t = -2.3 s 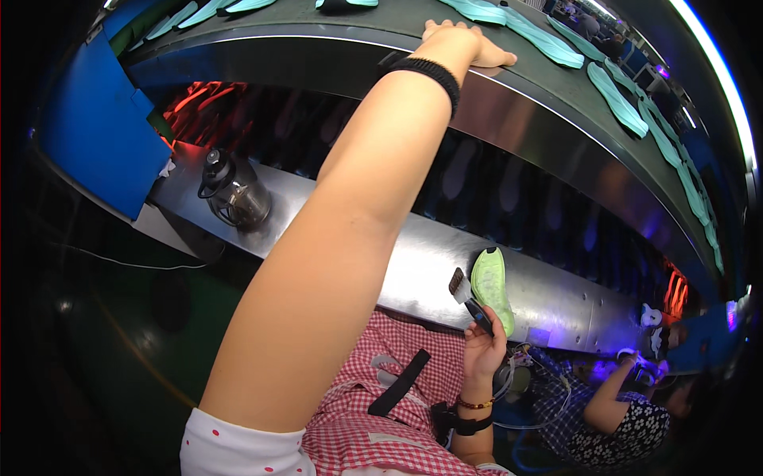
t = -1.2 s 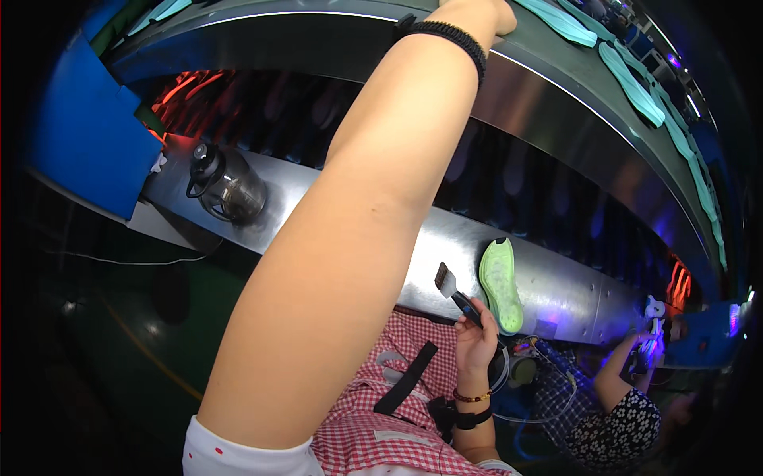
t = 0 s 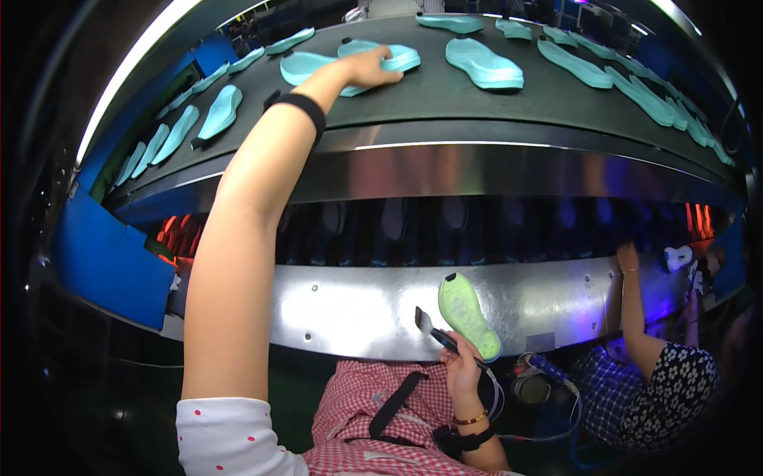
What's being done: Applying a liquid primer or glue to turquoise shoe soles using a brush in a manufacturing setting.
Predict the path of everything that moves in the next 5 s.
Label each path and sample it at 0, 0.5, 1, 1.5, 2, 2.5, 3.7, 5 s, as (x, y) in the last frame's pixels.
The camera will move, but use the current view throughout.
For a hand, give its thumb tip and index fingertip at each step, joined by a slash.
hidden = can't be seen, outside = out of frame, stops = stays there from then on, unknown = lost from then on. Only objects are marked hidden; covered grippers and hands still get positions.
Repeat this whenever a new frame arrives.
turquoise shoe sole: (381, 55) (309, 117) (312, 349) (358, 375) (341, 353) (333, 377) (271, 355) (358, 391)
black-handled glue brush with tube: (441, 337) (470, 338) (463, 342) (399, 343) (379, 384) (368, 406) (378, 409) (380, 434)
left hand: (400, 76)/(386, 55) (302, 117)/(291, 122) (294, 323)/(350, 327) (324, 340)/(380, 340) (311, 331)/(357, 321) (303, 337)/(357, 337) (228, 343)/(283, 310) (323, 391)/(364, 369)
right hand: (463, 342)/(451, 334) (469, 347)/(472, 332) (461, 345)/(464, 333) (395, 345)/(395, 334) (372, 389)/(368, 374) (357, 407)/(349, 392) (380, 416)/(369, 403) (380, 441)/(367, 435)

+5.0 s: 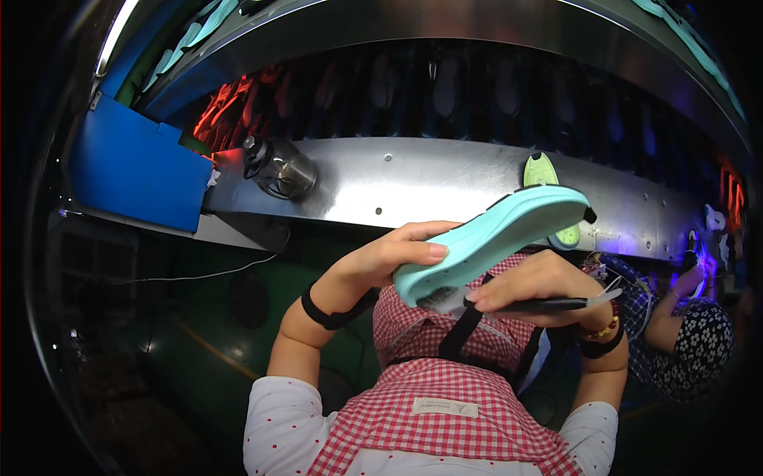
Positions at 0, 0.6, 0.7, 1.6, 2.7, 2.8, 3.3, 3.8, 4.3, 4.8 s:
turquoise shoe sole: (491, 240) (462, 234) (453, 229) (391, 217) (402, 209) (399, 208) (388, 192) (423, 166) (430, 148) (448, 162)
black-handled glue brush with tube: (507, 303) (522, 290) (527, 296) (510, 269) (485, 288) (507, 244) (499, 272) (488, 242) (503, 251) (506, 290)
left hand: (441, 247)/(473, 229) (406, 227)/(445, 226) (400, 230)/(438, 224) (352, 181)/(414, 169) (328, 188)/(405, 156) (320, 189)/(400, 153) (303, 182)/(388, 140) (374, 196)/(436, 166) (370, 180)/(431, 157) (399, 174)/(447, 161)
right hand: (504, 315)/(492, 306) (520, 297)/(511, 289) (522, 299)/(514, 290) (507, 283)/(502, 262) (471, 304)/(461, 289) (489, 273)/(481, 252) (495, 288)/(485, 268) (495, 251)/(484, 233) (500, 270)/(490, 248) (501, 302)/(490, 285)

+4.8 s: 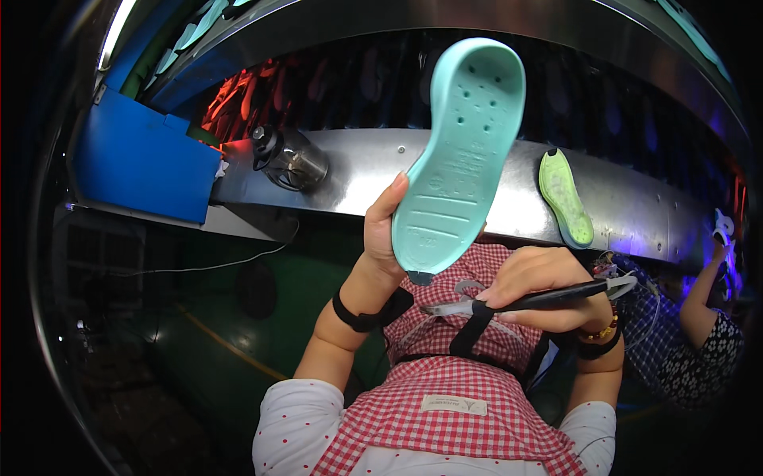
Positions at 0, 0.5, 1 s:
turquoise shoe sole: (459, 161) (487, 211) (492, 227)
black-handled glue brush with tube: (515, 301) (525, 286) (531, 277)
left hand: (407, 174)/(458, 159) (444, 199)/(474, 199) (461, 211)/(483, 211)
right hand: (509, 313)/(499, 296) (519, 301)/(510, 292) (531, 289)/(513, 279)

